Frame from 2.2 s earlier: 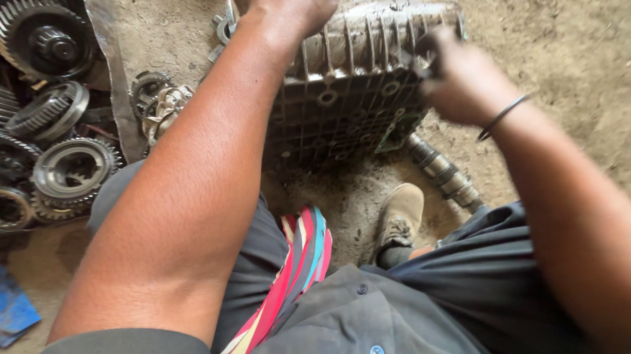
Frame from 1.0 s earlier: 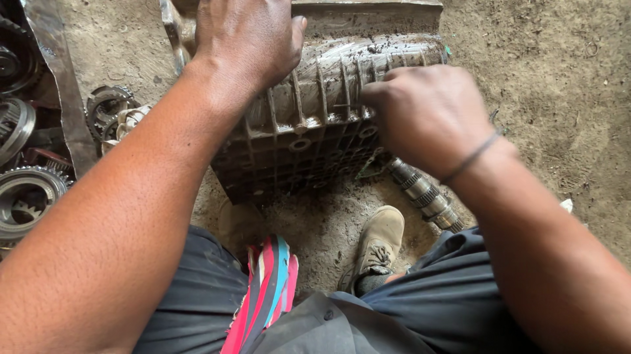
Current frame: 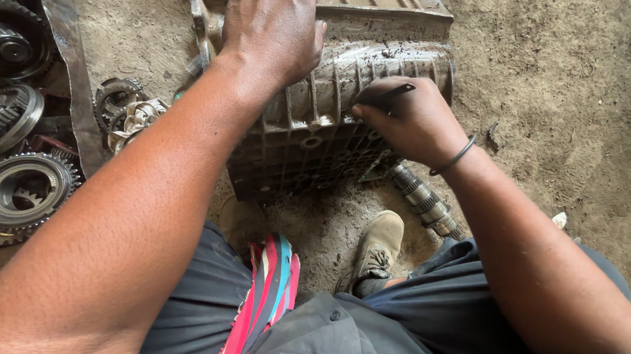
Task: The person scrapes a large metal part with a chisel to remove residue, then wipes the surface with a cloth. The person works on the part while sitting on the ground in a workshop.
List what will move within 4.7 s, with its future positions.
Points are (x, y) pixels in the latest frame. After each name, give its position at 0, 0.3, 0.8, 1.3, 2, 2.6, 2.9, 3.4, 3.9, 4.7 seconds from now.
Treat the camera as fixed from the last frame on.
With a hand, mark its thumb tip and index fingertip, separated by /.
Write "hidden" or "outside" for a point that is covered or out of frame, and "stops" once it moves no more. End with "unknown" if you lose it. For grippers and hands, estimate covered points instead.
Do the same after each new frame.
thin black metal scraper blade: (386, 95) (382, 83) (389, 97) (386, 96) (390, 95) (391, 97) (392, 101) (404, 106) (395, 95) (391, 98)
left hand: (321, 26)/(292, 12) (319, 25)/(292, 5) (320, 24)/(289, 10) (318, 24)/(288, 15) (317, 24)/(290, 15) (314, 23)/(290, 19) (316, 23)/(290, 19) (314, 21)/(292, 22) stops
right hand: (362, 110)/(358, 104) (364, 88)/(360, 87) (367, 98)/(365, 108) (361, 105)/(355, 108) (367, 103)/(367, 113) (372, 107)/(367, 112) (368, 106)/(366, 110) (367, 108)/(365, 120) (367, 102)/(363, 106) (357, 105)/(350, 108)

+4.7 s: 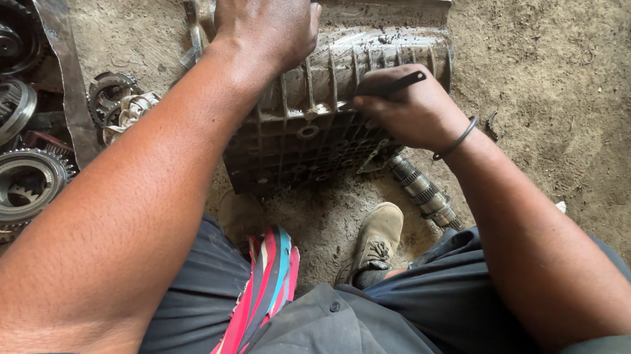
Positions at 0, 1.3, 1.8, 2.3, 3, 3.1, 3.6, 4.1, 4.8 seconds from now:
thin black metal scraper blade: (389, 88) (395, 79) (399, 74) (407, 68) (394, 68) (387, 76) (385, 68) (384, 85) (385, 90)
right hand: (355, 95)/(348, 99) (365, 86)/(357, 94) (367, 82)/(361, 95) (370, 78)/(362, 91) (367, 85)/(363, 98) (362, 87)/(362, 92) (355, 88)/(352, 88) (358, 93)/(359, 99) (364, 88)/(361, 95)

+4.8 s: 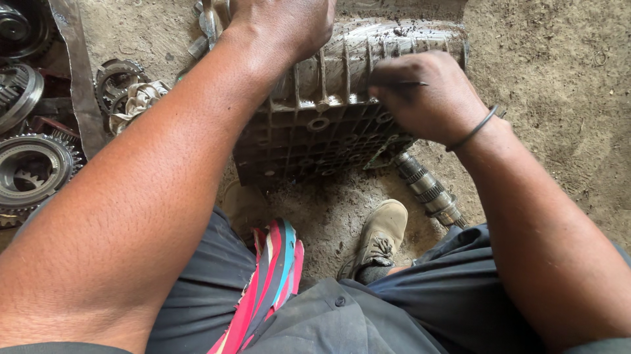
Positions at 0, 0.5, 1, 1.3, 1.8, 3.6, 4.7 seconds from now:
thin black metal scraper blade: (399, 85) (402, 84) (388, 68) (387, 65) (402, 65) (376, 88) (420, 64)
right hand: (378, 82)/(374, 89) (375, 82)/(375, 89) (376, 72)/(380, 80) (373, 73)/(373, 79) (369, 84)/(367, 85) (344, 84)/(347, 94) (388, 76)/(388, 82)

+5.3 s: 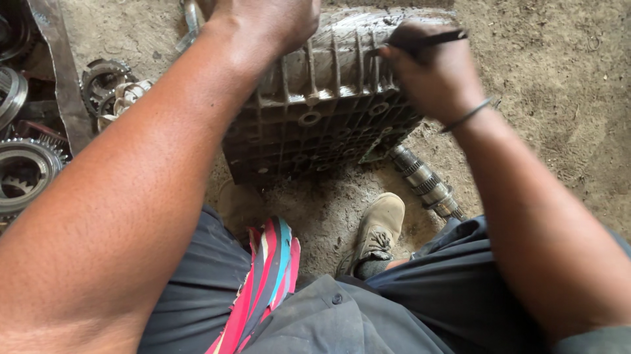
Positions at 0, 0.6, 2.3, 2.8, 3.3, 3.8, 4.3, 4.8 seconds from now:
thin black metal scraper blade: (422, 42) (407, 68) (460, 29) (436, 40) (431, 48) (434, 49) (439, 52) (442, 48)
large ribbed metal gearbox housing: (321, 80) (322, 81) (319, 82) (319, 82) (318, 69) (316, 67) (314, 71) (310, 74)
left hand: outside/(295, 17) outside/(293, 13) outside/(297, 3) (320, 14)/outside (325, 42)/outside (325, 41)/outside (326, 36)/(288, 2) (324, 37)/(286, 6)
right hand: (382, 53)/(383, 58) (378, 66)/(390, 80) (427, 33)/(424, 33) (417, 41)/(411, 45) (418, 44)/(410, 58) (414, 41)/(408, 60) (416, 47)/(411, 60) (417, 41)/(411, 47)

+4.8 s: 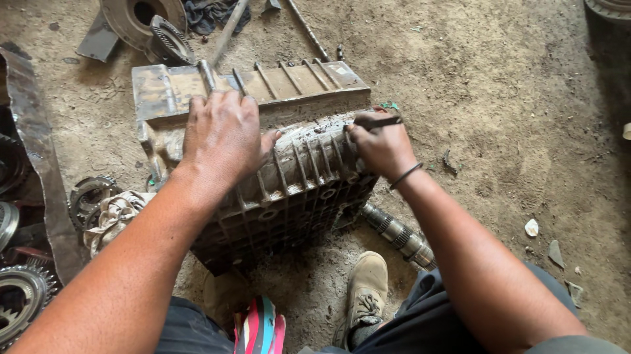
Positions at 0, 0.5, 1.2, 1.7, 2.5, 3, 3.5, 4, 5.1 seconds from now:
thin black metal scraper blade: (377, 123) (364, 135) (369, 132) (368, 132) (370, 136) (374, 140) (378, 132) (380, 130) (380, 149)
right hand: (354, 121)/(352, 124) (348, 130)/(345, 139) (345, 130)/(350, 145) (349, 133)/(349, 143) (346, 132)/(346, 142) (351, 138)/(350, 148) (349, 137)/(346, 139) (351, 137)/(348, 143) (348, 144)/(355, 155)

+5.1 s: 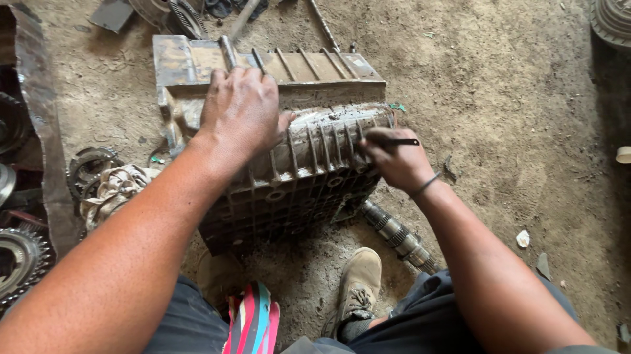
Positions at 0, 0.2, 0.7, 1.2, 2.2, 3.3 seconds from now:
thin black metal scraper blade: (392, 143) (392, 138) (386, 141) (388, 132) (382, 122) (387, 135)
right hand: (361, 135)/(366, 147) (363, 136)/(369, 150) (362, 139)/(371, 147) (362, 143)/(371, 147) (360, 141)/(355, 136) (361, 142)/(363, 147)

